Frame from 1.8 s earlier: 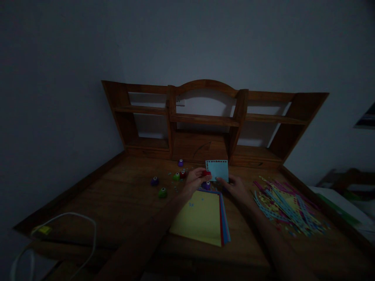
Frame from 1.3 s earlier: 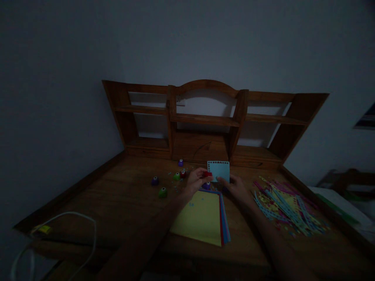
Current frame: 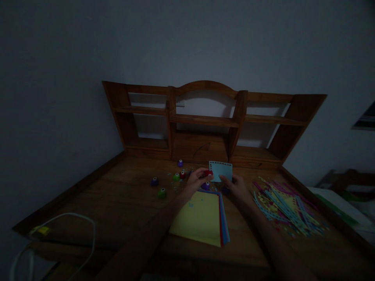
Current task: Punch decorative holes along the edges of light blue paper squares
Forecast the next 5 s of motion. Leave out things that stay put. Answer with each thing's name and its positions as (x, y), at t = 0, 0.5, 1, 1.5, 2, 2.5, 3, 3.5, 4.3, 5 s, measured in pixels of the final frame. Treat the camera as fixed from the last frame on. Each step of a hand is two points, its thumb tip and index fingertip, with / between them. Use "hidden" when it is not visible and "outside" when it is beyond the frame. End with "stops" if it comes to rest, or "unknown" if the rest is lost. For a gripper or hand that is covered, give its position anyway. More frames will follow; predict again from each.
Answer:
light blue paper square: (221, 172) (221, 173) (224, 176) (220, 170) (221, 170) (218, 171) (218, 170) (217, 172) (223, 182) (218, 179)
red craft punch: (209, 173) (209, 175) (210, 175) (210, 175) (211, 173) (212, 174) (212, 174) (212, 174) (194, 172) (199, 175)
left hand: (213, 177)/(211, 171) (215, 180)/(213, 173) (214, 182)/(212, 171) (213, 179)/(218, 173) (210, 177)/(216, 172) (210, 176)/(216, 170) (210, 177)/(217, 170) (211, 177)/(216, 170) (197, 164)/(198, 170) (210, 173)/(209, 172)
right hand: (223, 177)/(220, 179) (223, 177)/(222, 180) (222, 177)/(221, 172) (225, 182)/(218, 176) (222, 184)/(216, 180) (221, 185)/(214, 179) (221, 183)/(215, 178) (222, 184)/(215, 178) (227, 171)/(227, 170) (219, 176)/(222, 168)

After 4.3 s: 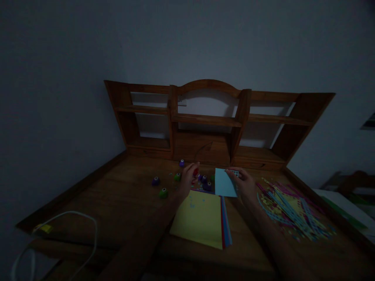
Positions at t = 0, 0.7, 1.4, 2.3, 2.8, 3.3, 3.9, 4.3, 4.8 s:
light blue paper square: (226, 183) (220, 180) (222, 178) (223, 181) (222, 181) (221, 182) (220, 196) stops
red craft punch: (196, 172) (201, 175) (199, 176) (201, 175) (201, 176) (200, 175) (203, 179) stops
left hand: (199, 164)/(200, 170) (212, 173)/(211, 173) (211, 175)/(212, 173) (214, 179)/(216, 174) (214, 177)/(216, 174) (214, 177)/(214, 167) (218, 185)/(217, 174) stops
right hand: (229, 171)/(229, 170) (222, 176)/(225, 168) (223, 177)/(224, 172) (224, 179)/(222, 174) (223, 179)/(221, 175) (222, 180)/(220, 175) (221, 181)/(222, 181) (219, 184)/(219, 184) (220, 183)/(219, 184)

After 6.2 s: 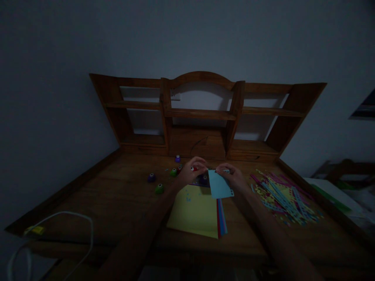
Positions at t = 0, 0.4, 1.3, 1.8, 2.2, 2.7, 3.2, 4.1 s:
light blue paper square: (220, 184) (216, 188) (215, 176) (216, 177) (215, 180) (214, 180) (215, 178) (218, 169)
left hand: (207, 170)/(205, 164) (199, 167)/(196, 163) (210, 172)/(209, 174) (211, 173)/(210, 176) (211, 172)/(210, 177) (211, 172)/(209, 178) (209, 169)/(209, 173) (208, 167)/(208, 168)
right hand: (218, 171)/(218, 169) (215, 174)/(215, 170) (224, 164)/(220, 165) (219, 170)/(218, 169) (217, 170)/(217, 170) (217, 171)/(217, 170) (219, 167)/(216, 164) (222, 164)/(223, 165)

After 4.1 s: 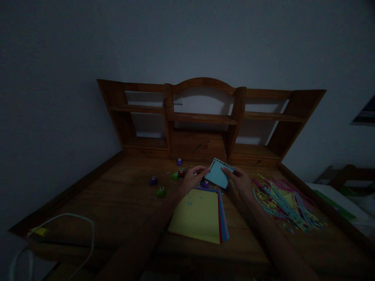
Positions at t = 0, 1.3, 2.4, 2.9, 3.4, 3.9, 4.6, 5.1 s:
light blue paper square: (219, 173) (214, 167) (219, 163) (223, 161) (223, 162) (223, 164) (225, 160) (225, 160)
red craft punch: (197, 173) (194, 170) (192, 164) (200, 167) (203, 168) (205, 168) (203, 167) (204, 173)
left hand: (209, 170)/(210, 172) (205, 167)/(205, 168) (191, 159)/(191, 158) (207, 174)/(204, 164) (209, 175)/(205, 166) (209, 177)/(207, 165) (207, 170)/(204, 163) (208, 177)/(207, 169)

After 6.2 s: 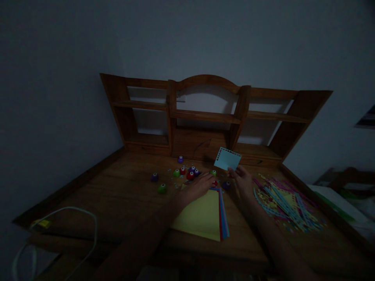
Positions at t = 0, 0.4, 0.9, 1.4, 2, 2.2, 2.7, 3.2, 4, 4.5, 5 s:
left hand: (211, 184)/(220, 181) (213, 176)/(216, 174) (189, 156)/(192, 152) (185, 176)/(184, 167) (184, 175)/(185, 169) stops

